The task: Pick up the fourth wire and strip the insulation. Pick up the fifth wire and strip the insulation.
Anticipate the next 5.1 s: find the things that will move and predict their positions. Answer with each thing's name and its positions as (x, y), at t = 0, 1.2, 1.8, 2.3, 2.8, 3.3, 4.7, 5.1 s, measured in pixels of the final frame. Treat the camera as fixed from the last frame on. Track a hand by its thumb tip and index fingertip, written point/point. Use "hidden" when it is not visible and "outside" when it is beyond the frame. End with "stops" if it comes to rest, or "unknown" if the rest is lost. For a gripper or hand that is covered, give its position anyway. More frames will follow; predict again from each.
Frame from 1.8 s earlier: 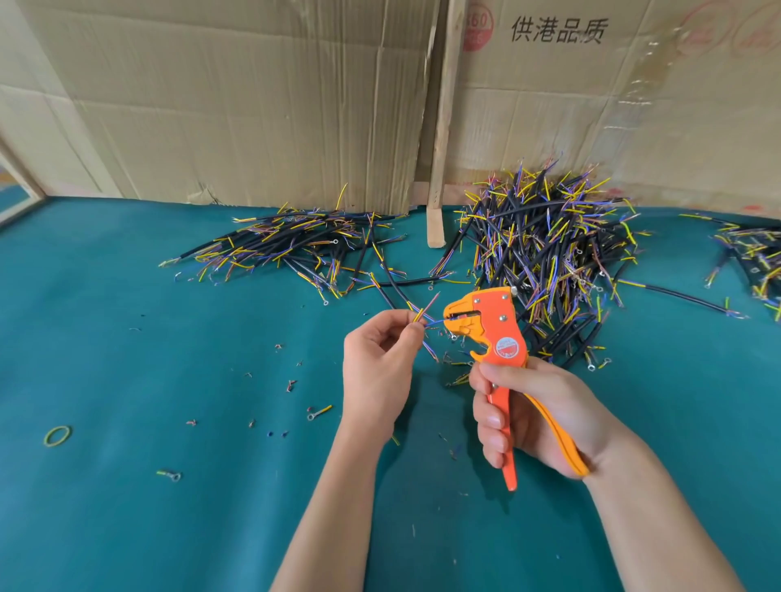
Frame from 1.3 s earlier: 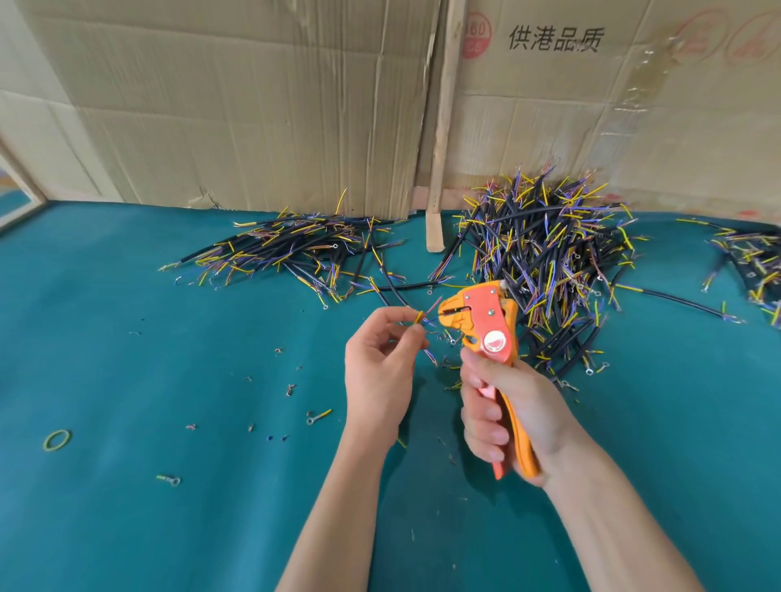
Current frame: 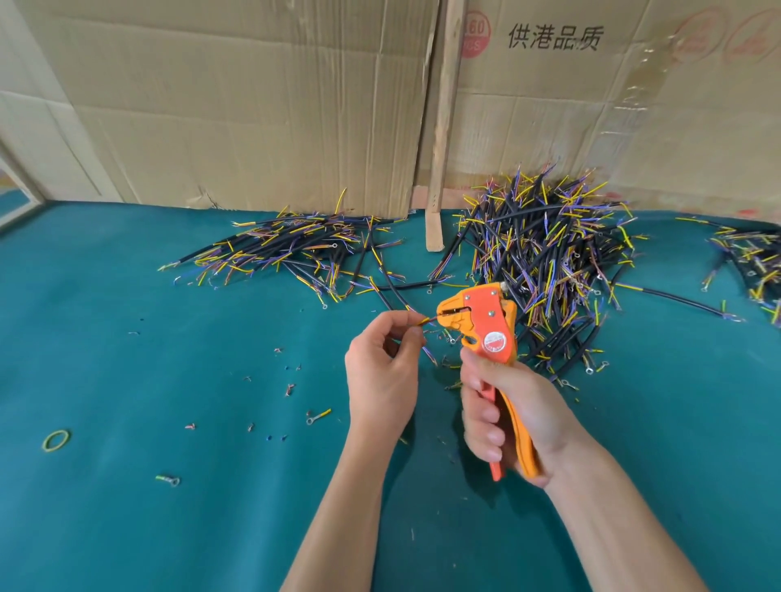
orange wire stripper: (494, 354) (518, 344) (504, 346) (542, 333) (535, 335) (510, 346) (485, 363) (480, 365)
short black cable with colored leads: (398, 338) (588, 371) stops
short black cable with colored leads: (389, 304) (399, 342) (372, 325) (409, 364) (383, 362) (375, 358) (363, 357) (369, 363)
left hand: (413, 332)/(426, 324) (394, 322)/(384, 335) (406, 334)/(390, 332) (457, 368)/(473, 371) (434, 349)/(446, 355) (411, 340)/(421, 349) (401, 334)/(409, 342) (395, 338)/(406, 342)
right hand: (455, 358)/(480, 390) (482, 363)/(469, 354) (477, 367)/(438, 351) (517, 343)/(472, 330) (507, 344)/(467, 325) (479, 359)/(447, 346) (449, 364)/(457, 395) (454, 389)/(444, 398)

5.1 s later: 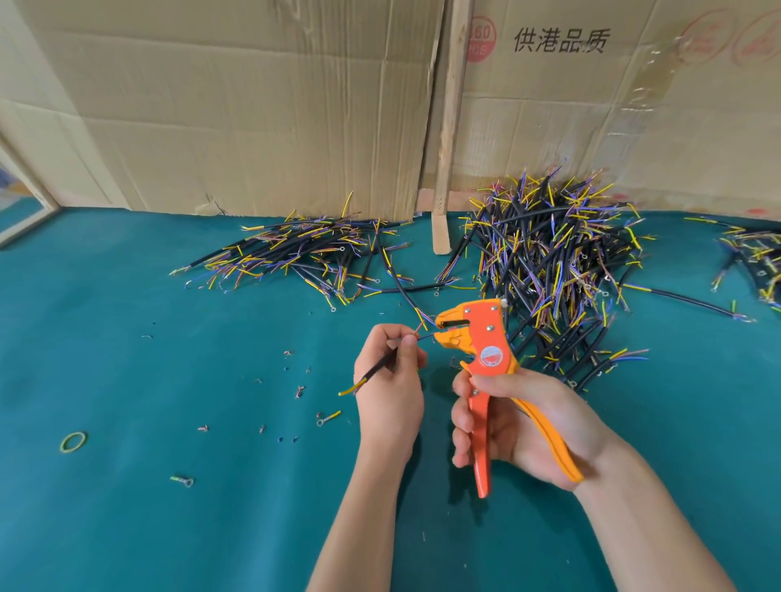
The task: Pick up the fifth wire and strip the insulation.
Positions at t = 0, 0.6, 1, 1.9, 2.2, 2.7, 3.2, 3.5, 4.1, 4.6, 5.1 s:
orange wire stripper: (491, 366) (493, 370) (501, 357) (554, 339) (533, 342) (506, 353) (496, 366) (500, 366) (507, 358) (507, 362) (502, 370)
short black cable with colored leads: (379, 365) (403, 368) (381, 370) hidden hidden hidden hidden hidden hidden hidden hidden
short black cable with colored leads: (402, 290) (402, 290) (402, 290) (408, 309) (414, 294) (420, 327) (408, 332) (410, 335) stops
left hand: (405, 340)/(415, 344) (417, 348)/(429, 352) (417, 342)/(426, 345) (414, 307)/(413, 307) (409, 300)/(415, 301) (414, 329)/(426, 325) (411, 328)/(424, 326) (414, 331)/(426, 328) (431, 336)/(433, 333) (423, 332)/(433, 330) (423, 334)/(436, 332)
right hand: (465, 390)/(455, 399) (462, 372)/(471, 404) (472, 354)/(468, 380) (528, 349)/(501, 343) (507, 338)/(471, 348) (488, 354)/(459, 336) (462, 391)/(446, 364) (461, 386)/(445, 376) (462, 373)/(457, 373) (476, 386)/(459, 375) (460, 394)/(471, 399)

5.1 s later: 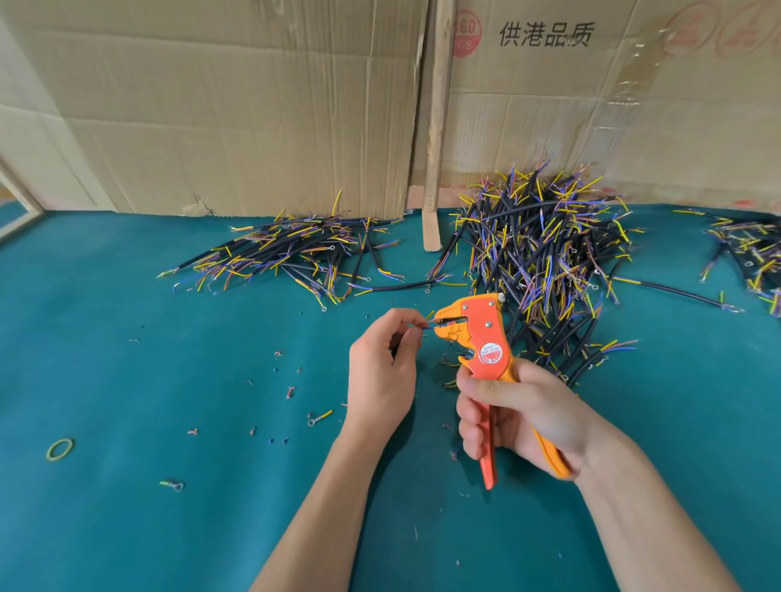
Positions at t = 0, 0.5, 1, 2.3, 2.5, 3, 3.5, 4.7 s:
orange wire stripper: (491, 365) (494, 355) (538, 337) (513, 344) (496, 351) (487, 367) (497, 362) (486, 367)
short black cable with colored leads: (405, 286) (405, 286) (386, 289) (438, 353) (419, 358) (412, 358) stops
left hand: (413, 330)/(426, 329) (414, 335)/(420, 329) (438, 284)/(453, 273) (437, 365)/(443, 351) (428, 339)/(429, 346) (421, 340)/(420, 342) (424, 340)/(424, 343) (424, 345)/(422, 348)
right hand: (450, 389)/(460, 394) (443, 364)/(475, 384) (510, 352)/(489, 347) (480, 361)/(452, 334) (465, 370)/(438, 339) (459, 398)/(439, 386) (453, 367)/(473, 387) (453, 375)/(453, 396)

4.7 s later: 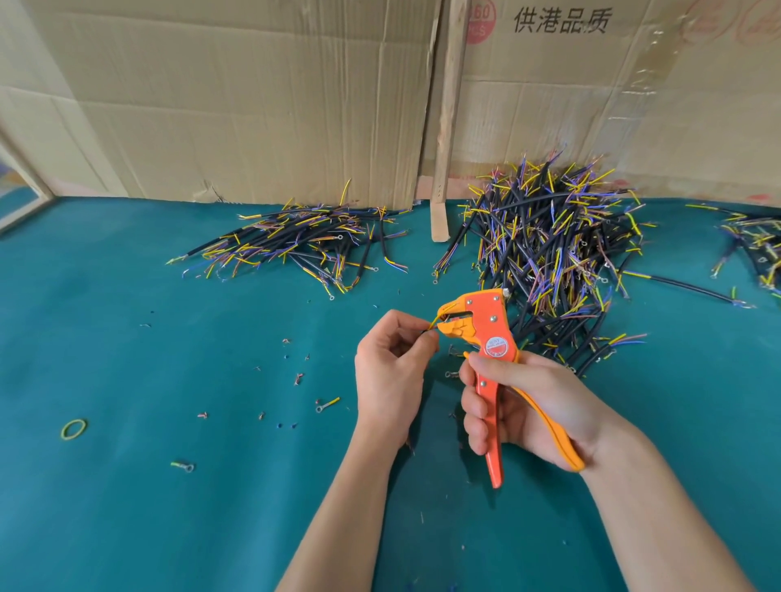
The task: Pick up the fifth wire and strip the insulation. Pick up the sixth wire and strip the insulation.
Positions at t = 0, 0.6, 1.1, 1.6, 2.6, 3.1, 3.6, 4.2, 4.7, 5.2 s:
orange wire stripper: (495, 358) (501, 349) (549, 325) (518, 335) (508, 338) (514, 343) (505, 344) (492, 347) (498, 353) (537, 338)
short black cable with colored leads: (415, 345) (418, 347) (442, 347) hidden hidden hidden hidden hidden hidden hidden
short black cable with colored leads: (365, 254) (365, 254) (365, 254) (366, 256) (436, 312) (460, 380) (421, 383) (406, 377) (417, 348) (435, 347)
left hand: (432, 335)/(431, 338) (428, 334)/(428, 330) (446, 333)/(450, 319) (362, 283)/(347, 276) (446, 354)/(440, 359) (428, 338)/(448, 323) (423, 332)/(425, 324) (395, 324)/(397, 324) (373, 320)/(331, 284) (450, 339)/(465, 336)
right hand: (462, 365)/(461, 385) (465, 340)/(478, 375) (534, 323)/(498, 325) (487, 346)/(462, 337) (473, 354)/(446, 334) (486, 361)/(443, 348) (475, 361)/(443, 347) (467, 361)/(439, 351) (484, 369)/(437, 363) (527, 342)/(470, 329)

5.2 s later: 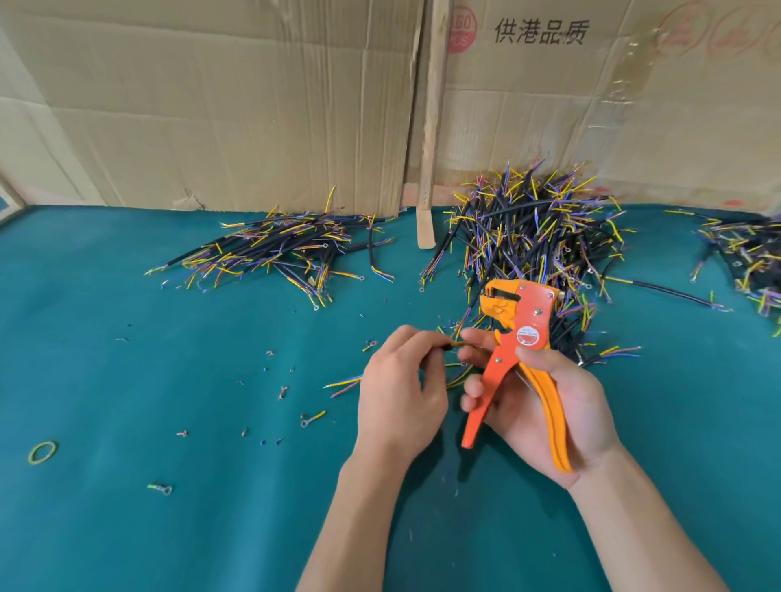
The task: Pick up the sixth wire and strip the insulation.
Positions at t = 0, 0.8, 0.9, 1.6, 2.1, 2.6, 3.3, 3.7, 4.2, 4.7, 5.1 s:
orange wire stripper: (524, 348) (506, 352) (509, 351) (510, 356) (514, 353) (492, 362) (490, 360) (494, 361) (494, 375) (488, 375) (498, 373)
short black cable with colored leads: (421, 358) (409, 359) (409, 359) (411, 361) (414, 355) (407, 354) (416, 355) (403, 355) stops
left hand: (437, 349)/(452, 345) (431, 334)/(440, 343) (434, 336)/(440, 345) (436, 347)/(445, 349) (428, 338)/(432, 339) (416, 342)/(420, 340) (421, 339)/(432, 346) (425, 338)/(427, 341) (415, 331)/(421, 335) (424, 338)/(432, 344) (420, 332)/(428, 344)
right hand: (513, 352)/(456, 338) (486, 364)/(446, 338) (487, 362)/(447, 336) (480, 365)/(448, 351) (486, 360)/(449, 334) (460, 382)/(437, 329) (460, 373)/(431, 333) (464, 374)/(438, 335) (471, 407)/(442, 369) (462, 387)/(438, 367) (471, 391)/(450, 369)

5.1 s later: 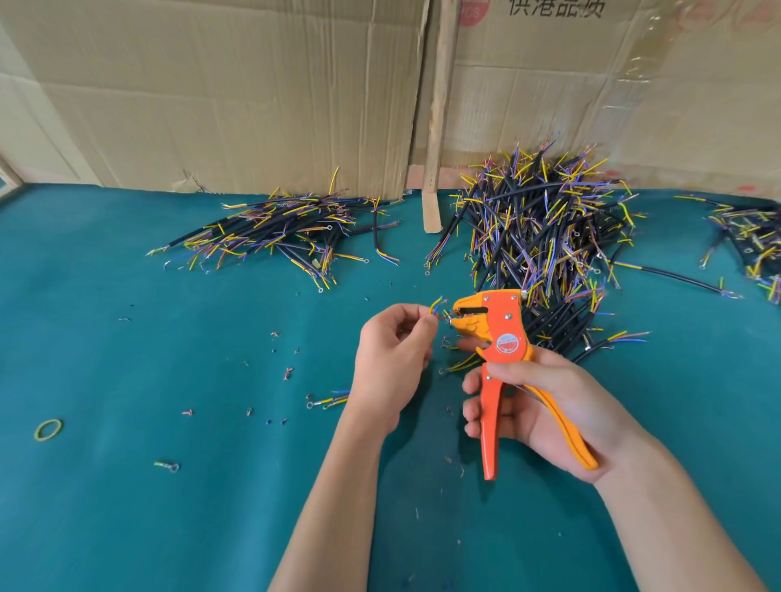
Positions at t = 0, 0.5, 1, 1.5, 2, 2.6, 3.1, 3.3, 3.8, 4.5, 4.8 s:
orange wire stripper: (506, 355) (511, 359) (522, 345) (501, 358) (502, 357) (504, 360) (506, 359) (512, 351) (564, 332) (540, 339) (532, 340)
short black cable with colored leads: (406, 334) (410, 337) (403, 334) (405, 334) (409, 336) (418, 341) (419, 342) (419, 343) (452, 315) hidden hidden
short black cable with colored leads: (376, 228) (376, 228) (376, 228) (376, 228) (376, 228) (376, 228) (376, 228) (376, 228) (376, 228) (398, 242) (438, 296)
left hand: (427, 315)/(435, 326) (434, 318)/(440, 331) (426, 317)/(430, 315) (433, 319)/(432, 323) (434, 326)/(438, 322) (439, 331)/(442, 327) (440, 333)/(429, 324) (439, 336)/(431, 328) (468, 285)/(466, 280) (372, 271)/(372, 271) (394, 304)/(404, 293)
right hand: (479, 373)/(456, 352) (470, 384)/(453, 367) (485, 367)/(458, 346) (472, 378)/(448, 362) (474, 376)/(448, 360) (461, 378)/(449, 366) (468, 365)/(455, 366) (472, 353)/(450, 359) (544, 354)/(500, 333) (506, 359)/(477, 335) (501, 355)/(469, 336)

